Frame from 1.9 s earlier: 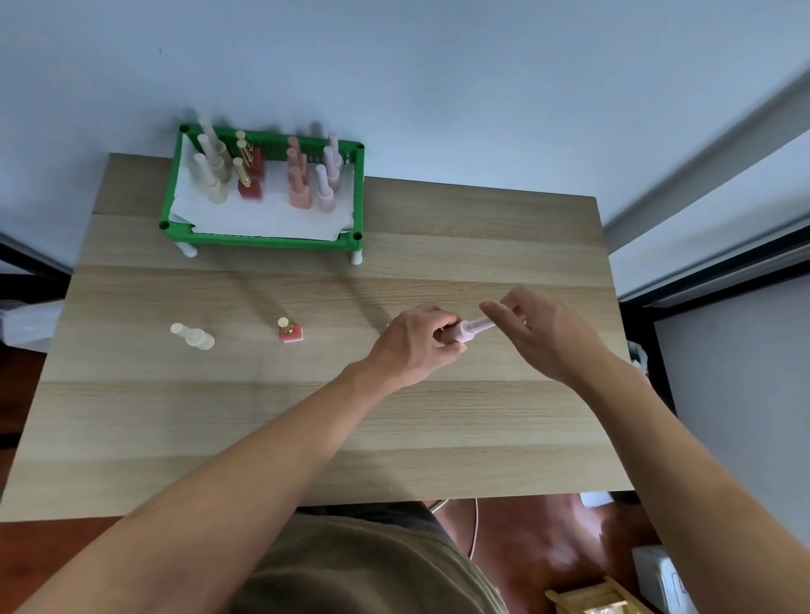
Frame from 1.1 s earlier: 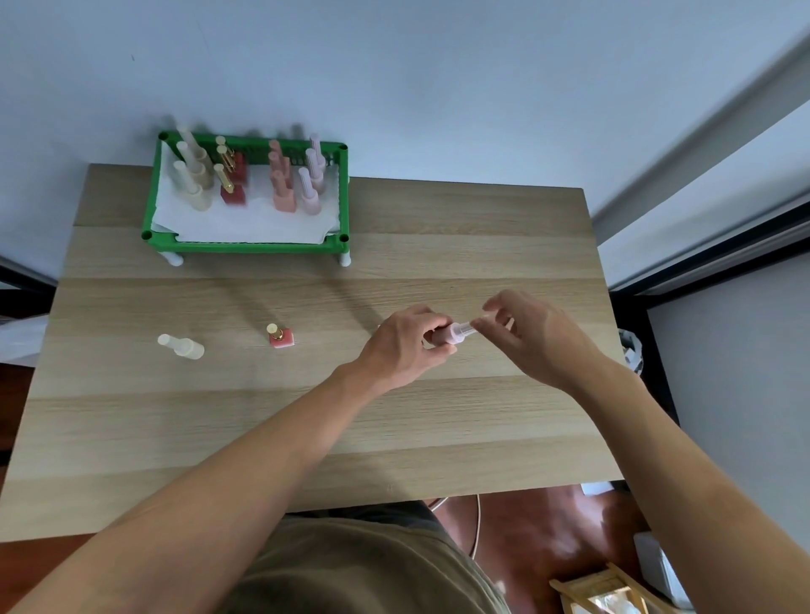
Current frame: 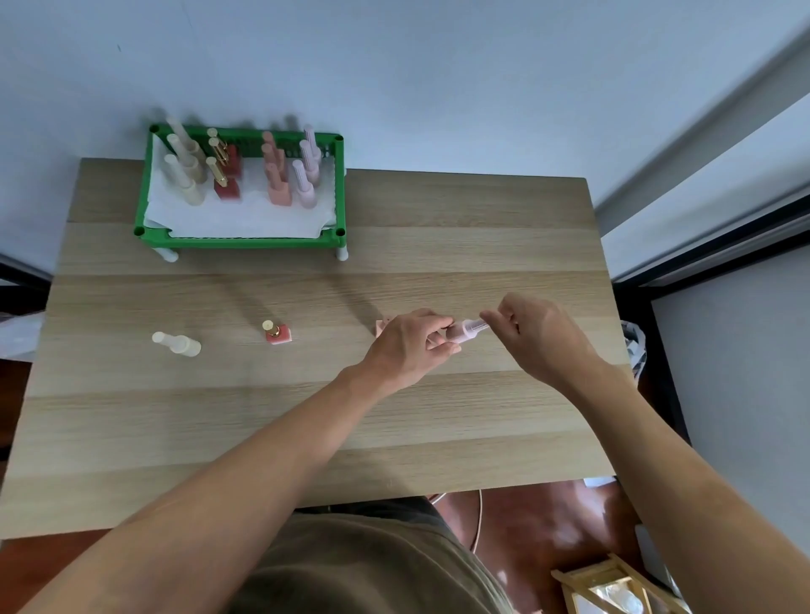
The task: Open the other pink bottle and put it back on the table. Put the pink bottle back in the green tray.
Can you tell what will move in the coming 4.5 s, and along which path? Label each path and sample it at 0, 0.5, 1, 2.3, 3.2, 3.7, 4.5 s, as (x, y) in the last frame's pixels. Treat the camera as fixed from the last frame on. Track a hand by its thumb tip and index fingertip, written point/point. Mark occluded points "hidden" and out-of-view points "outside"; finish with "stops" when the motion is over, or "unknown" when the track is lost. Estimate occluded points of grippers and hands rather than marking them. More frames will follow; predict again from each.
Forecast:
pale pink round nail polish bottle: (463, 330) (485, 329) (481, 332) (480, 334) (402, 237) (345, 190) (307, 187)
salmon pink square nail polish bottle: (381, 327) (381, 327) (381, 327) (381, 332) (280, 246) (235, 204) (264, 200)
left hand: (456, 347)/(452, 326) (401, 361)/(397, 360) (385, 348)/(364, 333) (384, 345)/(382, 335) (288, 262)/(279, 255) (244, 226)/(227, 205) (258, 211)/(258, 203)
right hand: (488, 310)/(507, 327) (493, 324)/(502, 324) (481, 342)/(495, 319) (472, 343)/(480, 333) (388, 251)/(395, 245) (336, 203)/(351, 203) (306, 201)/(318, 199)

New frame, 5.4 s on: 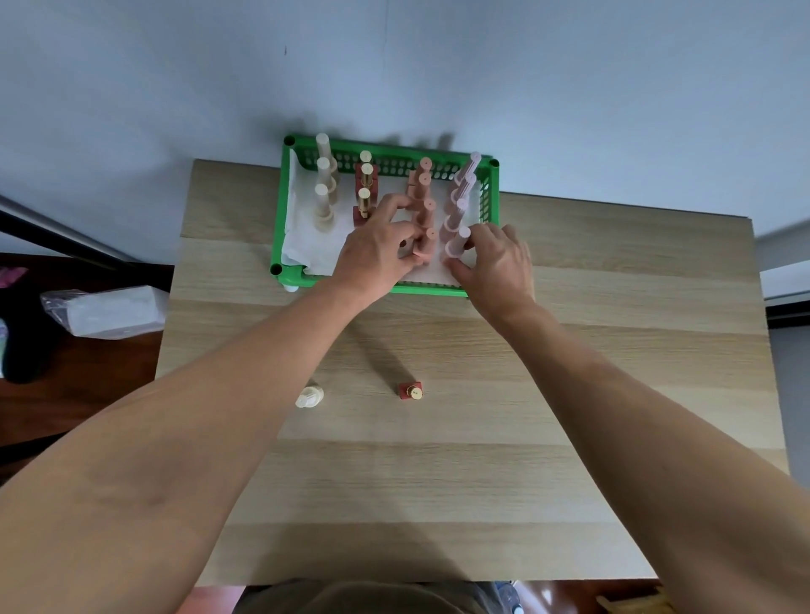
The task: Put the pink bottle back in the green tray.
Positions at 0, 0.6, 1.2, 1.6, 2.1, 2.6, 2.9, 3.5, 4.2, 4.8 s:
salmon pink square nail polish bottle: (424, 246) (426, 238) (425, 235) (425, 232) (422, 233) (422, 232) (422, 233) (423, 233) (425, 230) (423, 224)
left hand: (426, 260)/(417, 242) (423, 252)/(423, 237) (422, 249)/(420, 236) (421, 248)/(416, 231) (414, 248)/(413, 227) (412, 249)/(408, 231) (412, 249)/(408, 231) (413, 247)/(407, 229) (419, 245)/(411, 229) (415, 237)/(408, 228)
right hand: (451, 260)/(466, 251) (450, 255)/(462, 245) (447, 251)/(464, 239) (451, 243)/(476, 217) (452, 215)/(461, 194) (463, 208)/(468, 200) (465, 205)/(471, 197) (458, 218)/(474, 192) (454, 253)/(471, 244) (454, 244)/(469, 238)

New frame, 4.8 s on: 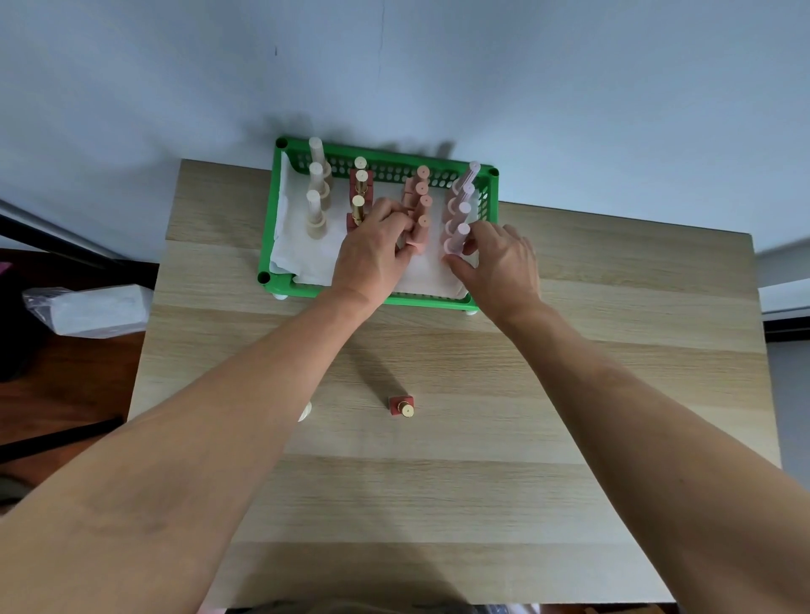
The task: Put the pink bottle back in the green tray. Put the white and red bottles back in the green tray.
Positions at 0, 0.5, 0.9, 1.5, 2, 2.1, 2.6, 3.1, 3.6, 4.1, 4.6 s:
left hand: (411, 248)/(403, 238) (413, 245)/(402, 235) (412, 242)/(402, 234) (434, 224)/(393, 200) (443, 213)/(401, 221) (440, 212)/(402, 222) (439, 212)/(405, 226) (441, 218)/(404, 229) (421, 238)/(391, 225) (327, 292)/(305, 332) (267, 434)/(254, 395)
right hand: (451, 256)/(466, 250) (451, 252)/(467, 244) (451, 252)/(467, 243) (453, 255)/(466, 245) (454, 254)/(466, 245) (454, 255)/(467, 245) (451, 253)/(464, 245) (454, 252)/(466, 246) (472, 265)/(482, 242) (456, 345)/(453, 347) (408, 434)/(418, 391)

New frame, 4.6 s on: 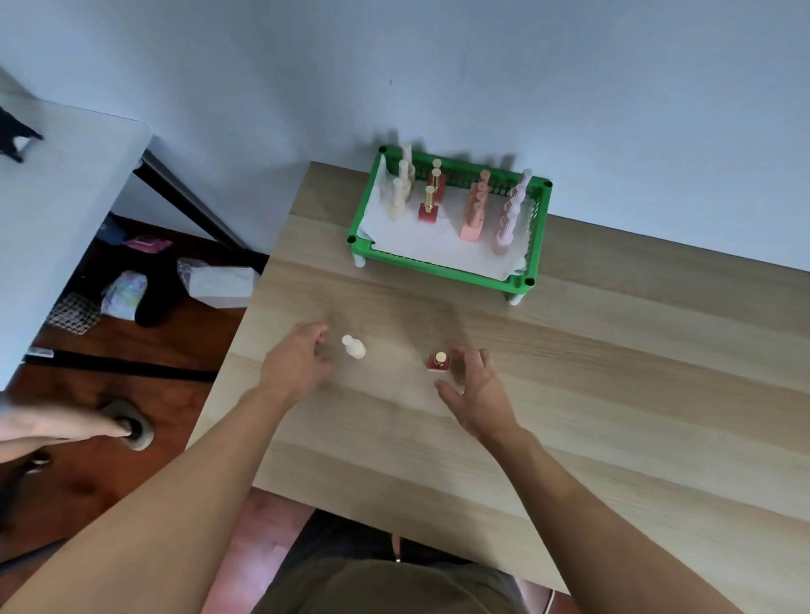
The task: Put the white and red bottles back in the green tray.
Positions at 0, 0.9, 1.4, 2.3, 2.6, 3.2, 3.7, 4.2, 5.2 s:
white nail polish bottle: (354, 347) (357, 345) (364, 288) (385, 212) (390, 217) (393, 212) (395, 209) stops
red nail polish bottle with gold cap: (438, 362) (440, 366) (437, 308) (429, 227) (421, 230) (424, 224) (423, 217) (424, 212) (428, 207)
left hand: (329, 362)/(325, 332) (363, 363)/(363, 344) (367, 308)/(365, 285) (386, 227)/(378, 214) (389, 231)/(384, 214) (391, 229)/(385, 211) (392, 227)/(386, 209) (396, 226)/(389, 209) (398, 222)/(391, 205)
right hand: (439, 385)/(454, 354) (420, 367)/(441, 352) (416, 310)/(438, 301) (410, 235)/(433, 234) (406, 239)/(432, 232) (419, 239)/(437, 226) (420, 230)/(437, 217) (421, 228)/(438, 213) (425, 222)/(441, 208)

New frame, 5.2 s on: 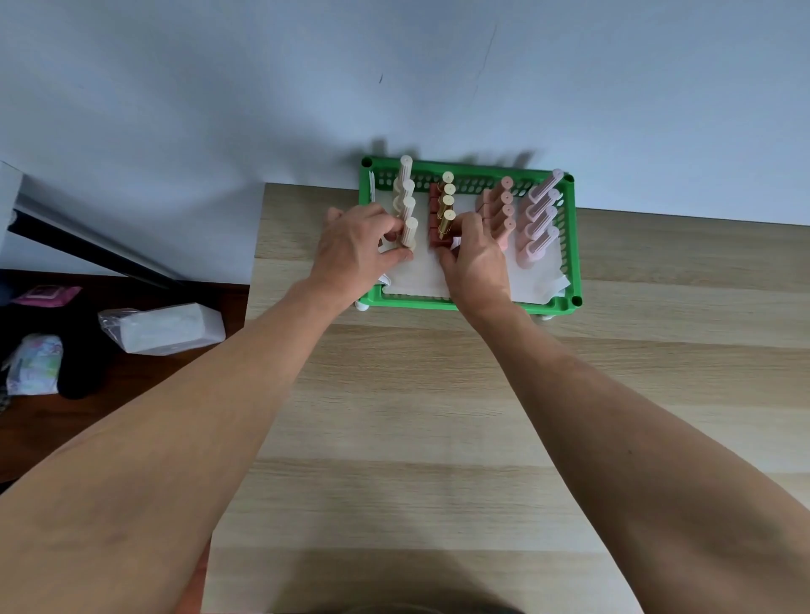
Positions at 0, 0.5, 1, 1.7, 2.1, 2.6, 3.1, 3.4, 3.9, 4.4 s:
left hand: (411, 256)/(397, 235) (410, 256)/(396, 238) (409, 253)/(396, 234) (410, 253)/(396, 231) (382, 250)/(389, 245) (456, 265)/(448, 248) (457, 265)/(449, 236) (458, 263)/(433, 227) (461, 273)/(448, 258) (466, 269)/(444, 251)
right hand: (442, 249)/(457, 228) (443, 249)/(456, 229) (426, 242)/(456, 227) (435, 239)/(452, 232) (453, 254)/(459, 237) (497, 293)/(488, 277) stops

